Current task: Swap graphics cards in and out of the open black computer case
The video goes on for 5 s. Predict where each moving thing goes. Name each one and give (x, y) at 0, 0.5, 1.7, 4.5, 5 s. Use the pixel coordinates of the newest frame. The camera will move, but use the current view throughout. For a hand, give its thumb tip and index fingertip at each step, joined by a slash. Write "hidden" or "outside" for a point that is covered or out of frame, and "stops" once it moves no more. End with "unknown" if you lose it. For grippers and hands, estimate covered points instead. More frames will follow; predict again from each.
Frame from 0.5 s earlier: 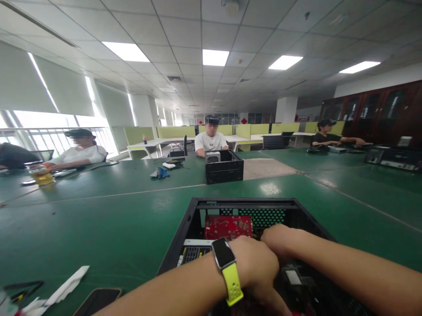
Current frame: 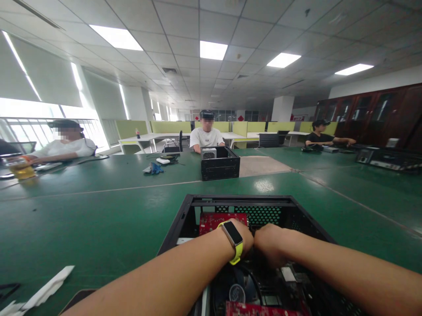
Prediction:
open black computer case: (254, 259) (254, 259) (254, 259) (294, 218) (366, 180)
right hand: (276, 269)/(267, 261) (274, 267)/(266, 255) (279, 272)/(269, 260) (220, 232)/(219, 217) (324, 192)/(329, 197)

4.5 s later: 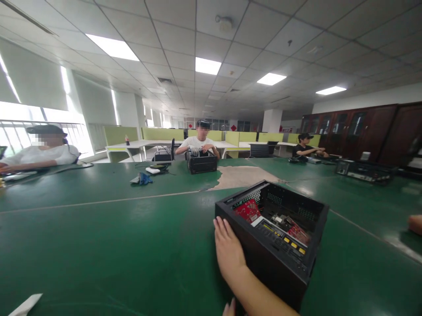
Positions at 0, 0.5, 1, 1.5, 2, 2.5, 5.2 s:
open black computer case: (274, 233) (338, 194) (365, 226) stops
right hand: (207, 247)/(207, 231) (305, 204)/(309, 209) (279, 266)/(258, 265) (300, 272)/(266, 261) (288, 273)/(255, 274) (272, 298)/(268, 312) (265, 315)/(242, 309)

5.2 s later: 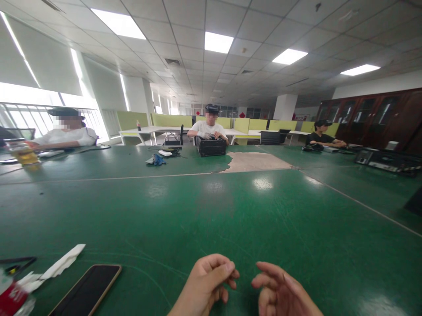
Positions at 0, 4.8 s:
open black computer case: (415, 202) (338, 223)
left hand: (233, 261)/(232, 270) (205, 239)/(196, 268)
right hand: (286, 275)/(262, 268) (354, 235)/(350, 227)

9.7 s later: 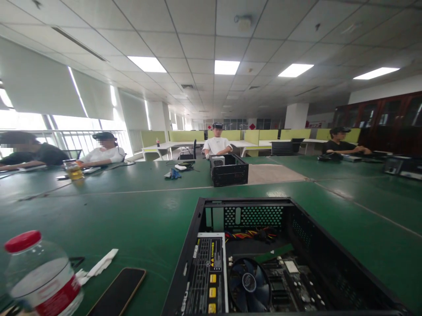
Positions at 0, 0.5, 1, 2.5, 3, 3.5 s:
slim red graphics card: hidden (264, 240) (271, 248) (266, 234) (259, 228) (258, 228)

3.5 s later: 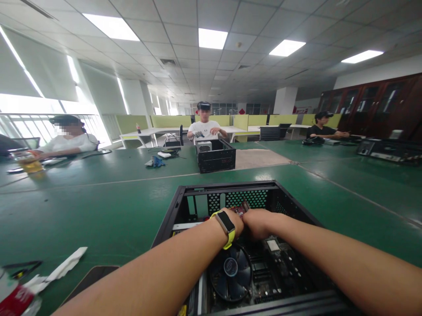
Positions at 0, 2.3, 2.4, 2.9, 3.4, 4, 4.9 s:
large red graphics card with fan: hidden (212, 281) (220, 255) (251, 235) (260, 230) (239, 247) (212, 270)
left hand: (238, 241)/(237, 233) (197, 310)/(205, 263) (215, 294)/(213, 232) (169, 247)/(159, 268) (136, 266)/(116, 297) (184, 288)/(184, 278) (191, 253)/(200, 245)
right hand: (250, 242)/(248, 232) (269, 229)/(268, 226) (249, 239)/(246, 233) (269, 247)/(267, 242) (278, 248)/(273, 241) (259, 263)/(258, 251) (251, 291)/(250, 256)

